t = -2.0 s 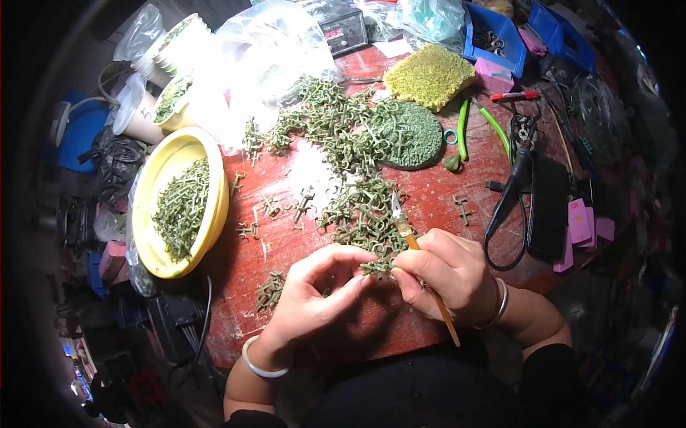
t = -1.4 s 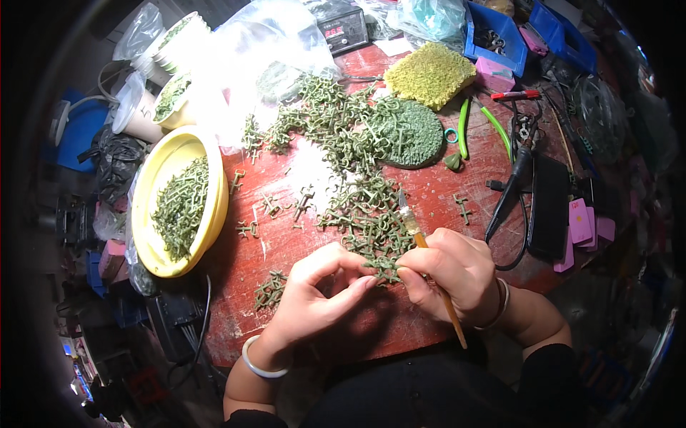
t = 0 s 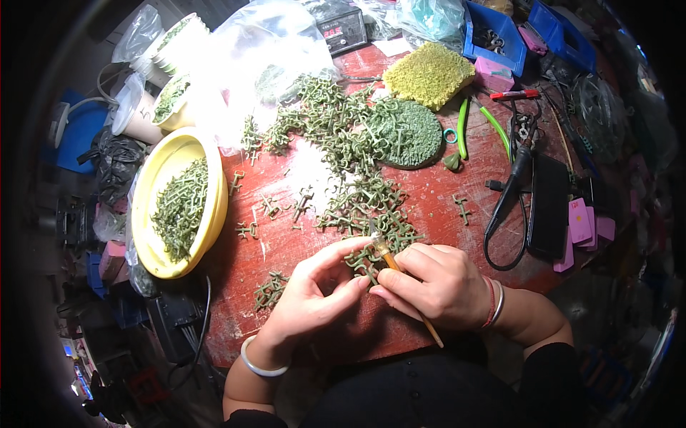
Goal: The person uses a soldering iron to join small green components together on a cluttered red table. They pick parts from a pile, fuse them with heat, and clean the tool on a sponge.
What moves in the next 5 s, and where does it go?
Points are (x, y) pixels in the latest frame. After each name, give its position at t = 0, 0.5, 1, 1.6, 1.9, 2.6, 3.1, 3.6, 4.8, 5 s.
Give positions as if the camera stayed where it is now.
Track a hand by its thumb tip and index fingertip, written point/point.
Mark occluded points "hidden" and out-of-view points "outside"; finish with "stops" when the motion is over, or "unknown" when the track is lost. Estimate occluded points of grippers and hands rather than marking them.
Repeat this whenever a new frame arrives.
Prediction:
craft knife with wooden handle: (403, 281) (404, 281) (408, 275) (412, 276) (412, 276) (417, 275) stops
small cluster of green wax parts: (364, 263) (365, 262) (367, 279) (374, 267) (372, 269) (374, 266) (376, 269) (379, 274) (376, 268) (376, 269)
left hand: (364, 283)/(367, 239) (365, 284)/(368, 241) (372, 300)/(379, 251) (368, 292)/(372, 254) (372, 295)/(374, 256) (365, 282)/(361, 250) (364, 282)/(362, 256) (366, 287)/(365, 260) (365, 285)/(366, 267) (365, 285)/(366, 267)
right hand: (383, 292)/(391, 279) (384, 293)/(390, 277) (385, 285)/(393, 269) (393, 285)/(396, 272) (392, 284)/(397, 273) (393, 280)/(397, 269) (379, 299)/(401, 277) (386, 288)/(395, 263) (401, 287)/(391, 261) (401, 287)/(391, 261)

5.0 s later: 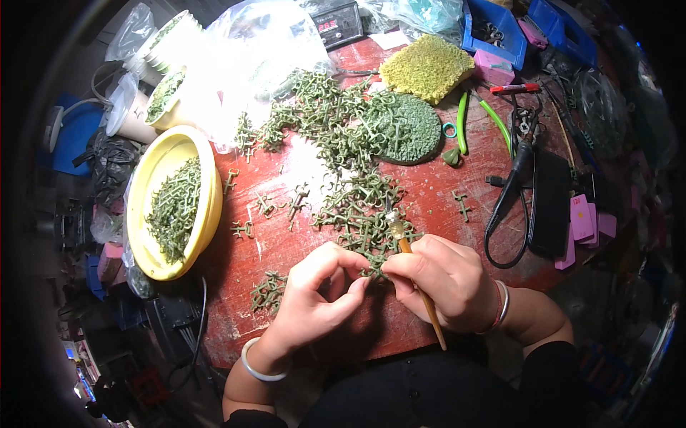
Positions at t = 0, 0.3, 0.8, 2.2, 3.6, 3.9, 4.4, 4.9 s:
craft knife with wooden handle: (416, 273) (415, 273) (406, 275) (402, 278) (413, 266) stops

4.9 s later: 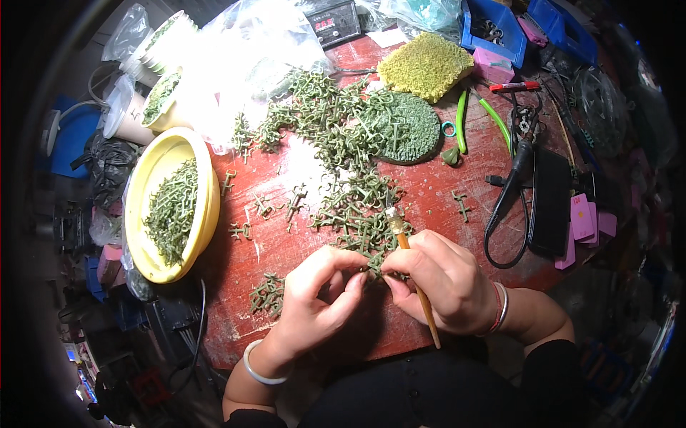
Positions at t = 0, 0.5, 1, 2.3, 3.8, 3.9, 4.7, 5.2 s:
craft knife with wooden handle: (414, 269) (416, 271) (427, 263) (423, 260) (435, 255) (432, 259) (466, 242) (417, 261)
left hand: (360, 278)/(362, 262) (359, 281)/(365, 262) (361, 280)/(361, 264) (358, 278)/(359, 262) (352, 276)/(350, 261) (356, 274)/(348, 257) (360, 282)/(352, 246) (363, 288)/(363, 257)
right hand: (400, 283)/(391, 260) (403, 284)/(394, 263) (396, 274)/(399, 251) (395, 266)/(396, 249) (440, 254)/(396, 228) (404, 267)/(395, 225) (411, 248)/(411, 242) (396, 259)/(388, 243)

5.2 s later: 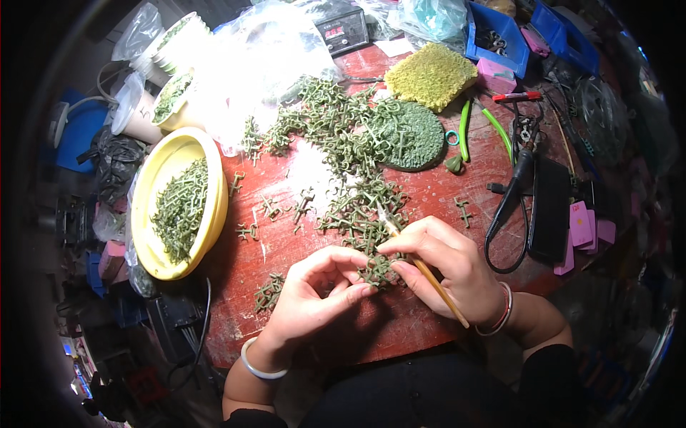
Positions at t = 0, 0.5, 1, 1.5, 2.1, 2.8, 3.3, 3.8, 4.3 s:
craft knife with wooden handle: (420, 264) (422, 271) (423, 277) (419, 282) (410, 290) (407, 297) (406, 289) (410, 285) (419, 276)
left hand: (367, 290)/(367, 260) (364, 288)/(365, 260) (368, 291)/(368, 263) (372, 296)/(371, 276) (365, 292)/(369, 272) (359, 287)/(368, 266) (365, 289)/(368, 268) (367, 285)/(367, 257) (368, 284)/(367, 256)
right hand: (400, 262)/(393, 246) (399, 271)/(391, 255) (397, 275)/(393, 262) (396, 279)/(393, 265) (396, 286)/(384, 271) (399, 292)/(384, 269) (400, 293)/(387, 271) (396, 285)/(384, 266) (399, 270)/(393, 257)

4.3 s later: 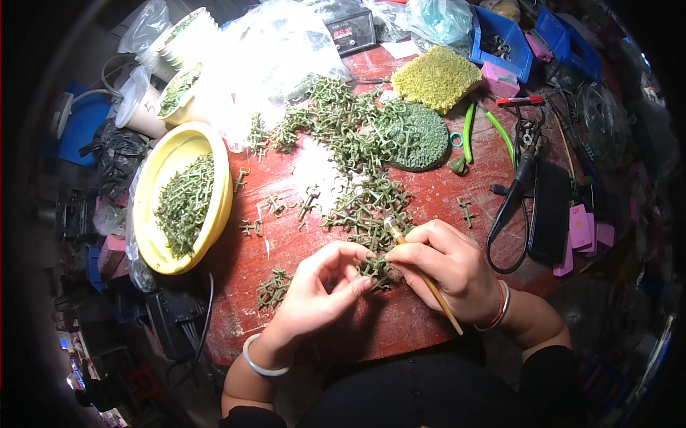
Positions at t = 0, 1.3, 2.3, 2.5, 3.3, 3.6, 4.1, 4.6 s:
craft knife with wooden handle: (422, 274) (454, 252) (458, 261) (460, 267) (459, 284) (475, 260) (467, 256) (425, 249)
left hand: (371, 282)/(370, 254) (365, 283)/(369, 251) (372, 293)/(384, 253) (377, 291)/(388, 252) (373, 298)/(387, 271) (369, 290)/(383, 260) (366, 283)/(375, 247) (372, 281)/(372, 246)
right hand: (403, 268)/(397, 254) (412, 255)/(403, 234) (407, 261)/(405, 246) (406, 268)/(404, 252) (401, 287)/(399, 272) (419, 263)/(419, 250) (411, 261)/(412, 251) (407, 241)/(403, 223)

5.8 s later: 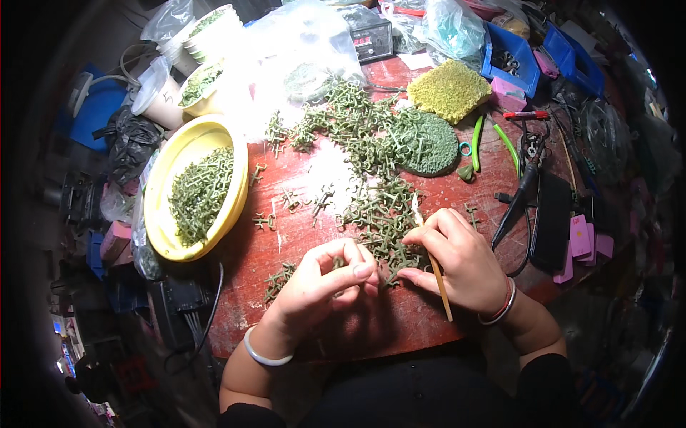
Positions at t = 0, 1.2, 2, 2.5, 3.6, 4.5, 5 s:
craft knife with wooden handle: (432, 257) (442, 256) (438, 261) (459, 266) (463, 272) (456, 287) (471, 275)
small cluster of green wax parts: (339, 263) (335, 263) (339, 274) (336, 269) (341, 278) (338, 276) (335, 270)
small green wax part: hidden (401, 250) (393, 271) (378, 261) (384, 268) (382, 269) (380, 262)
left hand: (368, 267)/(359, 268) (371, 258)/(369, 256) (380, 287)/(374, 269) (375, 278)/(384, 245) (380, 287)/(389, 257) (378, 280)/(373, 259) (373, 278)/(372, 255)
right hand: (406, 274)/(411, 242) (418, 254)/(416, 238) (409, 264)/(402, 252) (425, 255)/(420, 232) (414, 268)/(413, 250) (406, 279)/(408, 264) (416, 268)/(419, 254)

